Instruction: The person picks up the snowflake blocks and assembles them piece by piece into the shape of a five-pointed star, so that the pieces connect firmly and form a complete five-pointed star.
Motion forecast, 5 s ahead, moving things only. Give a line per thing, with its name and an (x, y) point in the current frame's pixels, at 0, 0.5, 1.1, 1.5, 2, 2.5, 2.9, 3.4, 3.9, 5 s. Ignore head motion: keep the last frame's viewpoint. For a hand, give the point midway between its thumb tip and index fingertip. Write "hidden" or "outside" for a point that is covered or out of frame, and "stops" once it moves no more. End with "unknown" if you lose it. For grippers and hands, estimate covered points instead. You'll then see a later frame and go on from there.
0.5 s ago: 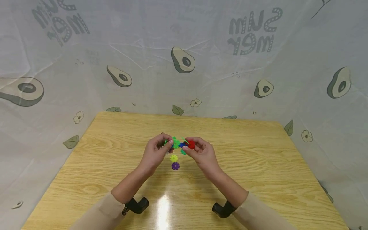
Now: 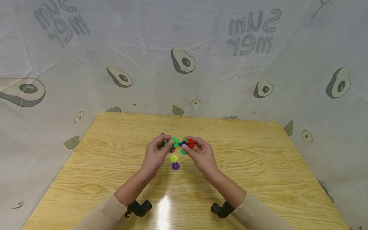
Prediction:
snowflake block assembly with white, red, blue and green pieces: (176, 142) (175, 143) (174, 147) (176, 135) (175, 135) (178, 134) (177, 133) (177, 133) (169, 133) (172, 137)
left hand: (177, 142) (176, 141) (175, 141) (175, 136) (186, 139) (188, 139) (187, 137) (187, 137) (181, 138) (182, 144)
right hand: (188, 143) (186, 143) (186, 154) (187, 146) (184, 145) (186, 145) (186, 144) (186, 144) (192, 140) (194, 153)

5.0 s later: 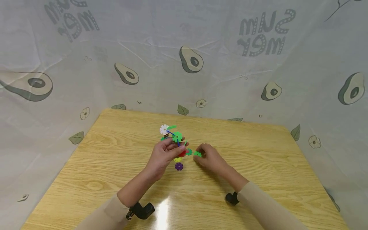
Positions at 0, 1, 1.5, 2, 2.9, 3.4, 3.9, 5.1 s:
light green snowflake block: (198, 154) (194, 142) (192, 141) (192, 141) (191, 142) (195, 138) (193, 140) (192, 144)
right hand: (198, 154) (195, 143) (194, 143) (193, 143) (193, 144) (195, 140) (195, 143) (194, 146)

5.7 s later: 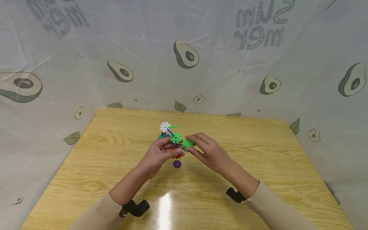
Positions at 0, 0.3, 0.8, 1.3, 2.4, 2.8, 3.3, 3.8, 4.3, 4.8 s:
snowflake block assembly with white, red, blue and green pieces: (176, 138) (177, 139) (179, 141) (178, 141) (157, 127) (157, 128) (157, 128) (159, 128) (166, 129) (171, 130)
light green snowflake block: (187, 144) (188, 145) (190, 147) (188, 148) (165, 133) (166, 133) (167, 133) (168, 134) (174, 135) (180, 137)
small cluster of green snowflake blocks: hidden hidden hidden hidden (173, 140) (172, 135) (171, 129) (180, 132) (188, 134) (189, 136)
left hand: (185, 147) (186, 147) (186, 149) (185, 149) (165, 134) (166, 134) (165, 133) (168, 134) (173, 135) (179, 135)
right hand: (189, 145) (189, 146) (190, 149) (189, 149) (177, 148) (175, 137) (174, 133) (184, 135) (191, 137) (193, 135)

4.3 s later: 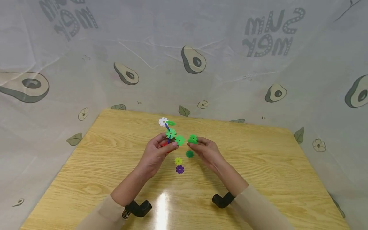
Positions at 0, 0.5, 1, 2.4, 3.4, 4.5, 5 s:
small cluster of green snowflake blocks: (193, 139) (196, 143) (198, 144) (198, 145) stops

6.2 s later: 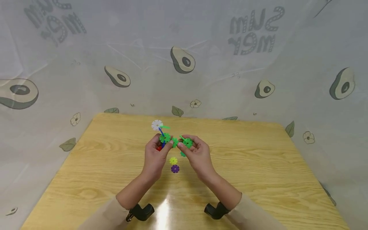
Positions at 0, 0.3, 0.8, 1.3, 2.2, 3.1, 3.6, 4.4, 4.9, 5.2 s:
snowflake block assembly with white, red, blue and green pieces: (165, 138) (165, 138) (160, 139) (165, 130) (153, 122) (167, 125) (173, 127) (176, 131) (176, 131) (173, 128)
light green snowflake block: (175, 142) (174, 144) (168, 149) (168, 137) (154, 129) (166, 132) (172, 135) (173, 139) (173, 140) (169, 135)
small cluster of green snowflake blocks: (187, 142) (187, 144) (178, 155) (176, 148) (163, 140) (173, 145) (178, 150) (175, 155) (174, 156) (171, 152)
teal snowflake block: (183, 154) (183, 154) (183, 154) (183, 154) (184, 153) (190, 136) (186, 136) (184, 143) (183, 145) (179, 141)
left hand: (176, 140) (175, 140) (171, 143) (171, 139) (165, 131) (176, 137) (182, 141) (181, 145) (180, 146) (176, 142)
right hand: (183, 141) (183, 142) (177, 154) (177, 146) (189, 152) (192, 138) (188, 137) (186, 145) (184, 147) (181, 142)

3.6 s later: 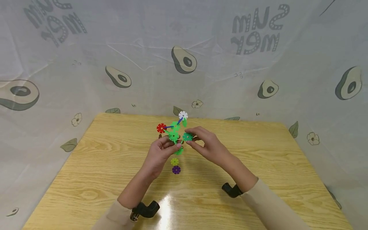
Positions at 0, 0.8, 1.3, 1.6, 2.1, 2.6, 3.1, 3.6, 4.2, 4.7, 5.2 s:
snowflake block assembly with white, red, blue and green pieces: (174, 128) (178, 132) (177, 133) (174, 129) (146, 125) (145, 125) (149, 125) (155, 125) (161, 125) stops
light green snowflake block: (174, 136) (175, 140) (174, 142) (171, 137) (144, 132) (143, 133) (147, 134) (154, 134) (158, 133) stops
small cluster of green snowflake blocks: (179, 151) (176, 156) (175, 157) (172, 154) (150, 146) (148, 147) (153, 148) (158, 149) stops
teal snowflake block: (187, 137) (186, 145) (184, 147) (180, 142) (156, 132) (154, 133) (159, 134) (164, 135) (169, 136) stops
cluster of pink, yellow and green snowflake blocks: (156, 151) (156, 151) (156, 151) (156, 151) (156, 151) (156, 151) (157, 152) (159, 153) (177, 148) (181, 145) (182, 138)
left hand: (183, 142) (182, 147) (182, 147) (178, 144) (154, 139) (153, 137) (157, 138) (162, 138) (166, 137) stops
right hand: (189, 138) (187, 146) (186, 148) (183, 144) (174, 151) (162, 152) (156, 148) (159, 151) (180, 149) (186, 142) (187, 137)

